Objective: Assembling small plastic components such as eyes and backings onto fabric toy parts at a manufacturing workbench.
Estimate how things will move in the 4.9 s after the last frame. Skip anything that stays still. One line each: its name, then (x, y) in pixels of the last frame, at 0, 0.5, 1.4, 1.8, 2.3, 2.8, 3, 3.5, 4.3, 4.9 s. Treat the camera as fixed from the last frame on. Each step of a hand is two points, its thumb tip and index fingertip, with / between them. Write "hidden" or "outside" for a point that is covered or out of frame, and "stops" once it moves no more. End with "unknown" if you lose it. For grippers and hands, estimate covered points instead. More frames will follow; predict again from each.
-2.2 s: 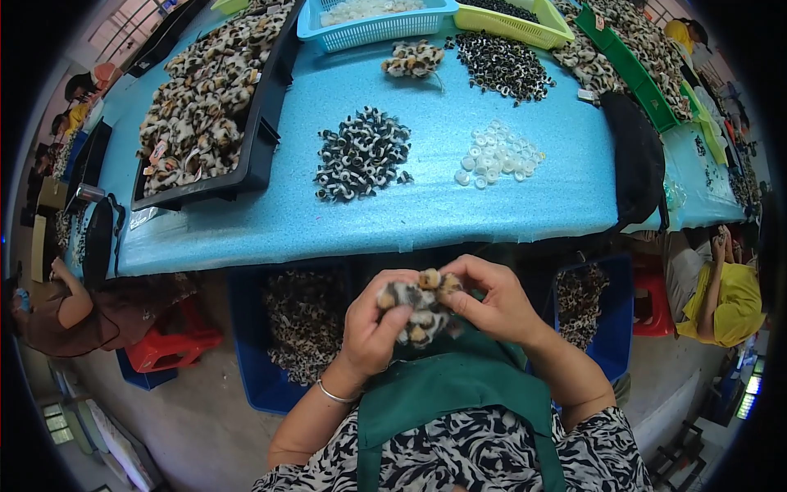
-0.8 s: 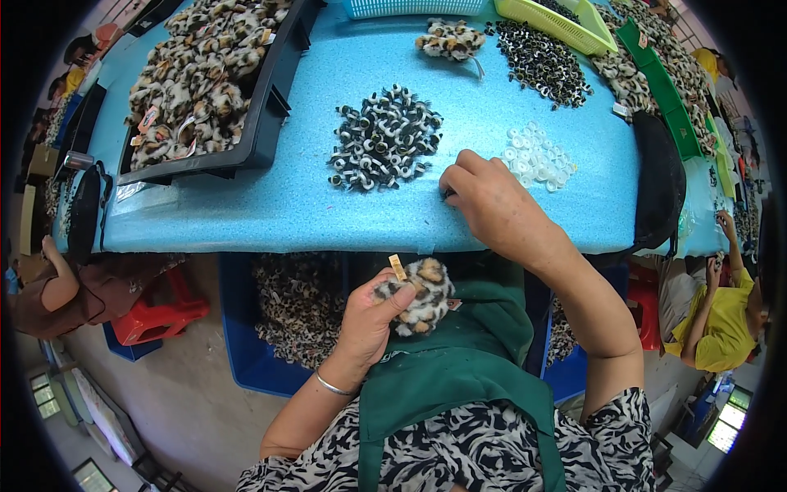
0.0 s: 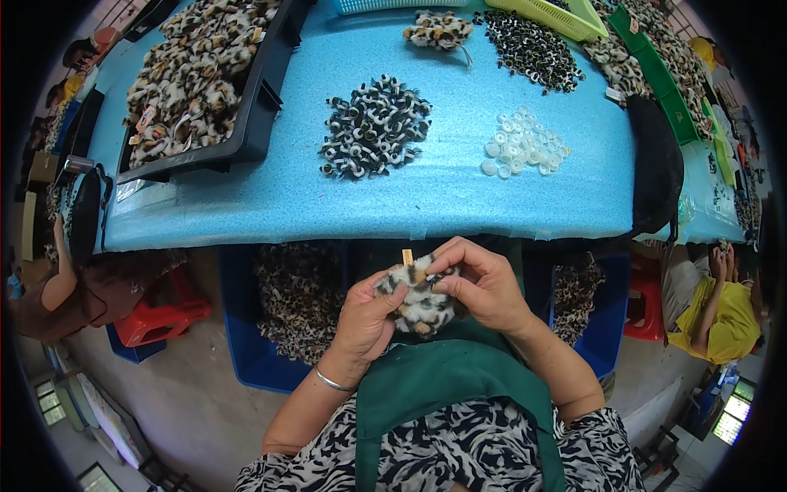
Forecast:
leopard-print plush toy piece: (418, 296) (420, 309) (437, 315) (437, 310) (441, 301) (440, 305) (433, 309) (432, 315) (432, 311) (421, 303)
clear plastic backing washer: hidden hidden hidden hidden (485, 163) (441, 243) (436, 287) (434, 298) hidden hidden
left hand: (406, 285)/(413, 268) (408, 297)/(417, 281) (424, 325)/(432, 315) (429, 309)/(440, 300) (420, 302)/(436, 294) (427, 310)/(441, 305) (426, 313)/(438, 308) (424, 316)/(438, 313) (416, 307)/(422, 297) (412, 297)/(408, 295)
right hand: (438, 286)/(431, 272) (438, 292)/(431, 279) (451, 309)/(460, 294) (450, 321)/(448, 308) (491, 172)/(487, 155) (452, 245)/(451, 241) (446, 287)/(438, 280) (442, 299)/(431, 287) (435, 309)/(435, 288) (419, 293)/(425, 287)

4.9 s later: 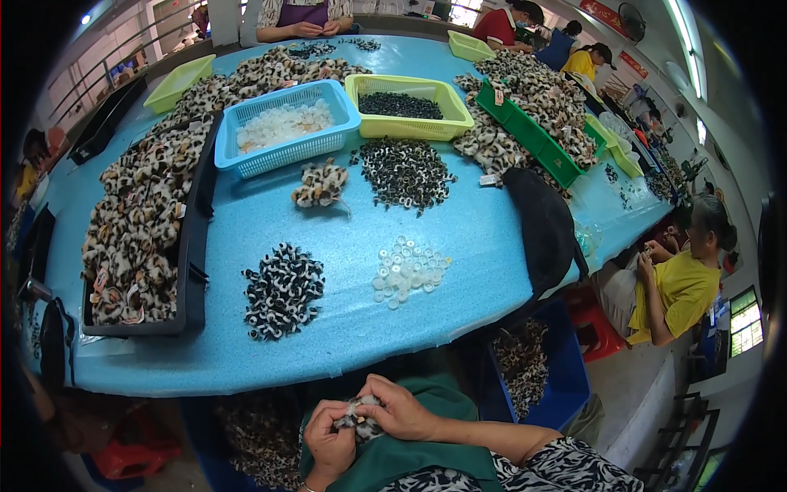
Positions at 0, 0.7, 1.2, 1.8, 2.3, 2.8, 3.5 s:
leopard-print plush toy piece: (362, 416) (380, 426) (354, 428) (341, 413) (339, 408) (325, 401) (355, 433)
black plastic toy eye: hidden hidden hidden hidden (314, 330) (295, 348) hidden
left hand: (354, 412)/(349, 412) (371, 433)/(375, 410) (364, 437)/(358, 425) (344, 420)/(339, 403) (330, 405)/(335, 392) (317, 392)/(320, 382) (355, 422)/(364, 396)
right hand: (357, 408)/(361, 403) (377, 397)/(378, 393) (366, 421)/(364, 405) (326, 296)/(343, 295) (339, 309)/(334, 302) (303, 357)/(288, 344) (359, 415)/(352, 406)

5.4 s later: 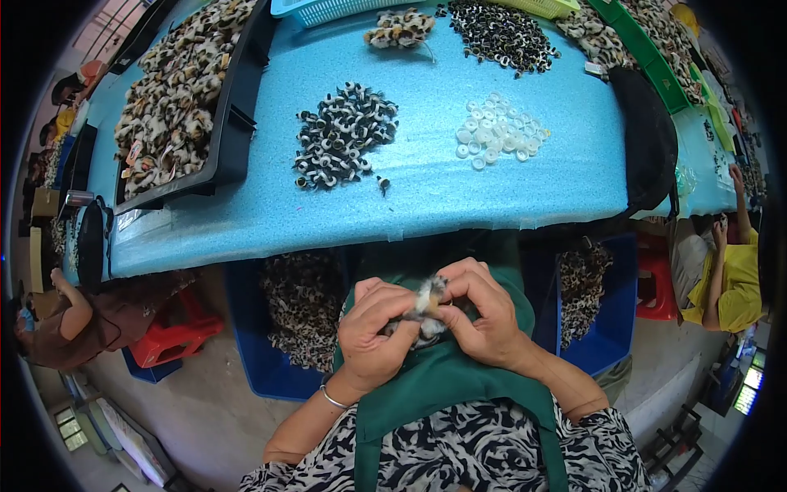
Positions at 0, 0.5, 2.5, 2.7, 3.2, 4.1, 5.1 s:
leopard-print plush toy piece: (424, 312) (446, 325) (425, 325) (440, 317) (437, 314) (423, 299) (417, 305)
left hand: (419, 316)/(422, 302) (431, 325)/(437, 311) (412, 322)/(418, 311) (420, 326)/(426, 313) (417, 318)/(418, 312) (411, 299)/(409, 292) (426, 315)/(413, 290)
right hand: (438, 309)/(442, 299) (452, 312)/(454, 312) (438, 330)/(427, 299) (442, 322)/(436, 302) (436, 310)/(436, 301) (425, 295)/(423, 285) (444, 281)/(436, 285)

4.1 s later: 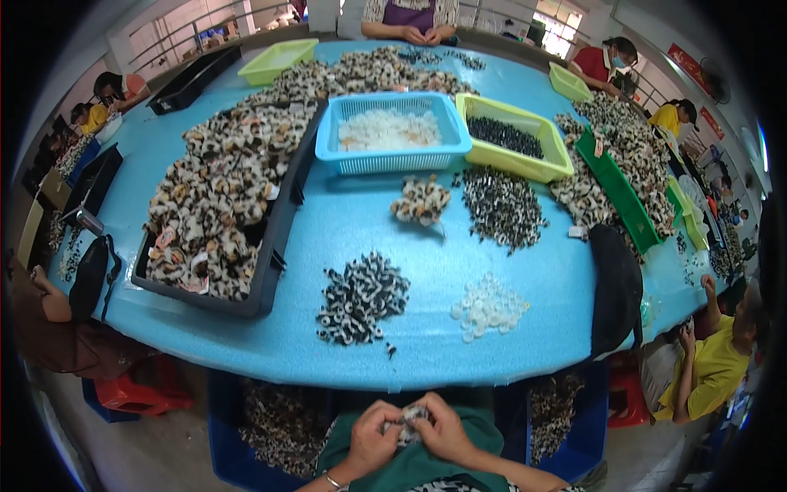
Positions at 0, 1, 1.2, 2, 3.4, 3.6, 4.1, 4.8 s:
leopard-print plush toy piece: (409, 423) (406, 429) (413, 433) (398, 425) (414, 434) (417, 437) (418, 438) (413, 434)
black plastic toy eye: (391, 351) (391, 351) (391, 351) (414, 431) hidden hidden hidden hidden
left hand: (399, 422)/(398, 417) (414, 438)/(404, 418) (421, 446)/(414, 423) (394, 421)/(399, 405) (415, 441)/(415, 429) (415, 439)/(420, 426) (412, 442)/(420, 434) (416, 439)/(409, 431)
right hand: (411, 420)/(411, 411) (431, 412)/(423, 414) (435, 420)/(434, 418) (426, 432)/(422, 421) (434, 430)/(431, 419) (443, 428)/(436, 423) (429, 442)/(430, 428) (429, 433)/(429, 424)

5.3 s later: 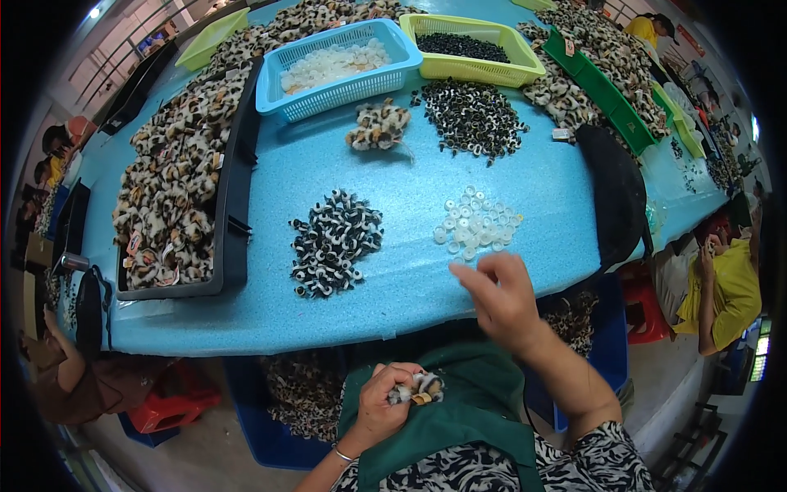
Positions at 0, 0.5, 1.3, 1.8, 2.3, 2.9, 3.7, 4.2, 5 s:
leopard-print plush toy piece: (418, 389) (417, 393) (423, 397) (430, 380) (423, 381) (392, 401) (404, 94) hidden hidden
small stack of leopard-print plush pieces: (378, 125) (378, 125) (378, 125) (378, 125) (378, 125) (378, 125) (405, 73) hidden hidden
leopard-print plush toy piece: hidden hidden hidden hidden hidden hidden hidden (430, 361) (423, 387)
clear plastic backing washer: (455, 264) (420, 350) hidden hidden hidden hidden hidden hidden hidden
left hand: (410, 392)/(408, 383) (414, 399)/(416, 393) (410, 401)/(413, 390) (423, 387)/(421, 373) (419, 385)/(410, 372) (400, 431)/(390, 412) (326, 400)/(316, 386) (424, 363)/(424, 350) (423, 395)/(415, 381)
right hand: (477, 287)/(459, 267) (428, 351)/(428, 344) (433, 396)/(423, 377) (435, 377)/(433, 364) (440, 365)/(432, 361) (395, 371)/(394, 369) (424, 83)/(417, 72) (470, 356)/(457, 312) (439, 382)/(436, 371)

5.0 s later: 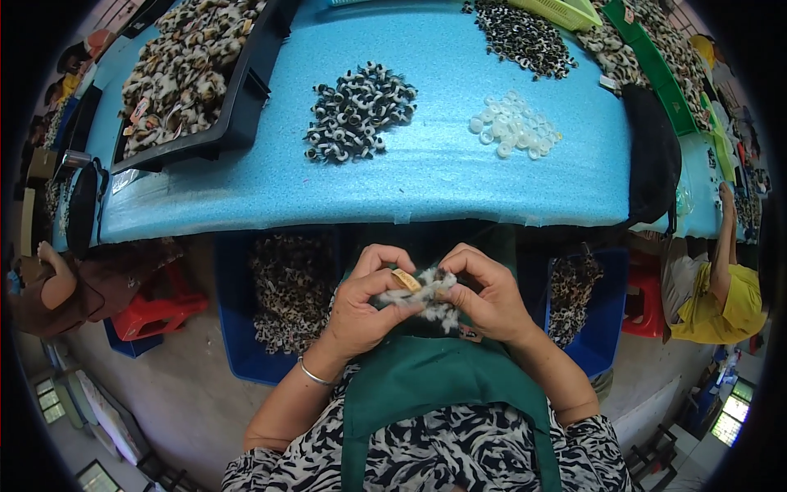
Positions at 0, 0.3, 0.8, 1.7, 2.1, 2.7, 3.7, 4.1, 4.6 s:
leopard-print plush toy piece: (424, 296) (394, 295) (407, 317) (412, 300) (425, 299) (433, 290) (414, 321) (420, 321) (432, 308)
black plastic toy eye: hidden hidden (389, 148) (421, 292) hidden hidden hidden hidden hidden
clear plastic backing washer: hidden hidden hidden hidden hidden (504, 153) (426, 306) (428, 303) hidden
left hand: (422, 306)/(417, 286) (384, 265)/(377, 267) (402, 299)/(407, 302) (405, 276)/(413, 273) (418, 297)/(411, 286) (429, 296)/(426, 275) (415, 322)/(432, 317) (425, 324)/(435, 316) (419, 311)/(420, 292)
right hand: (443, 294)/(442, 280) (423, 254)/(418, 231) (398, 153)/(396, 138) (430, 298)/(427, 284) (433, 291)/(436, 270) (516, 167)/(511, 144) (438, 314)/(427, 299) (440, 297)/(430, 290) (436, 305)/(431, 288)

